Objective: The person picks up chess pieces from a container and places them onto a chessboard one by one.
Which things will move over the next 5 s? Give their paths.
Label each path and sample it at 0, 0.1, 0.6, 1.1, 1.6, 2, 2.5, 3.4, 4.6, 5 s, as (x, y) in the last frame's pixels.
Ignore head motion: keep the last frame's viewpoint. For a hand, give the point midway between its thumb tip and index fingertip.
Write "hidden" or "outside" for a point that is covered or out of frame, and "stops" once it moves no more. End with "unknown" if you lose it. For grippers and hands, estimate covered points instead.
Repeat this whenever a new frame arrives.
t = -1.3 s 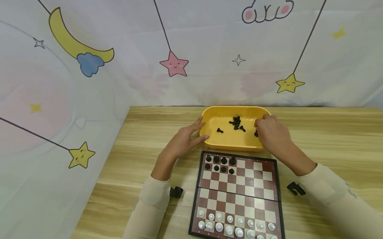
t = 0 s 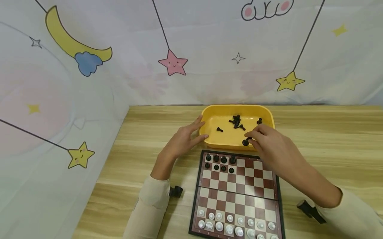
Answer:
tall black chess piece: (246, 142) (245, 145) (241, 157) (241, 160) stops
right hand: (244, 140) (243, 142) (237, 145) (235, 149) (235, 149) (238, 142) (231, 127) (219, 132) (222, 128) (222, 129)

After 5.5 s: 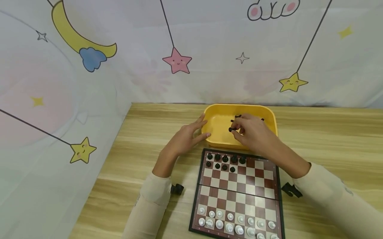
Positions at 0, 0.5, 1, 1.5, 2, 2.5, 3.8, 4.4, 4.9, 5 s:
black chess pawn: (232, 129) (234, 138) (237, 152) (242, 158) (245, 168) (242, 170) stops
right hand: (229, 132) (231, 140) (234, 153) (237, 160) (241, 167) (237, 168) (245, 155) (243, 133) (239, 124) (237, 124)

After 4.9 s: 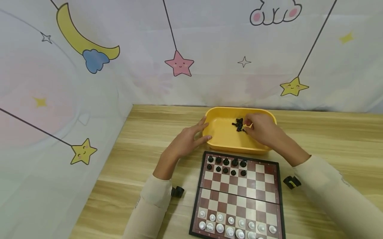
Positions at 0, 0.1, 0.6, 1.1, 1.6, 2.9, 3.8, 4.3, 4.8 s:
black chess bishop: (241, 121) (241, 121) (241, 120) (242, 119) (243, 119) (253, 123) (256, 148) (254, 160) (251, 166)
right hand: (240, 127) (238, 127) (234, 130) (235, 125) (238, 119) (250, 122) (253, 148) (251, 158) (247, 163)

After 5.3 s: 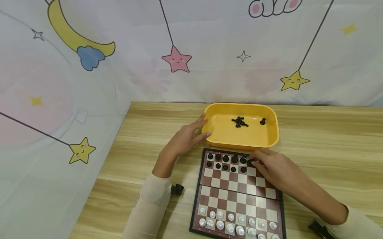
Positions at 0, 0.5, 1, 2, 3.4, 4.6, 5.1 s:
right hand: (246, 160) (246, 159) (251, 151) (250, 132) (240, 125) (244, 125) (248, 127)

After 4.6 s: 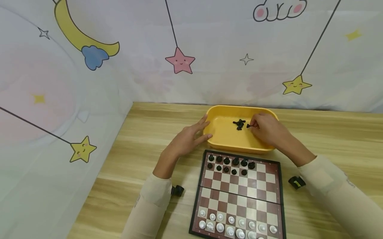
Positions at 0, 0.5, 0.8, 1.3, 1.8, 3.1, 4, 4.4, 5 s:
black chess pawn: (249, 125) (253, 128) (254, 130) (257, 136) (257, 139) (258, 161) (254, 173) stops
right hand: (246, 127) (250, 129) (251, 131) (252, 136) (252, 140) (253, 162) (249, 172) stops

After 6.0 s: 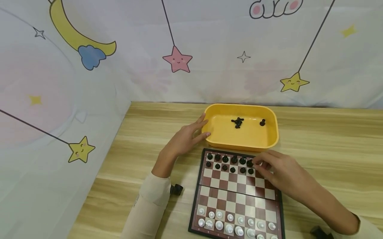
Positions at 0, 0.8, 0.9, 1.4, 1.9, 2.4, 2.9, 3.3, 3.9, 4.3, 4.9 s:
right hand: (249, 166) (245, 140) (244, 138) (239, 129) (235, 126) (232, 126) (232, 127) (232, 127) (233, 131) (234, 130) (239, 126)

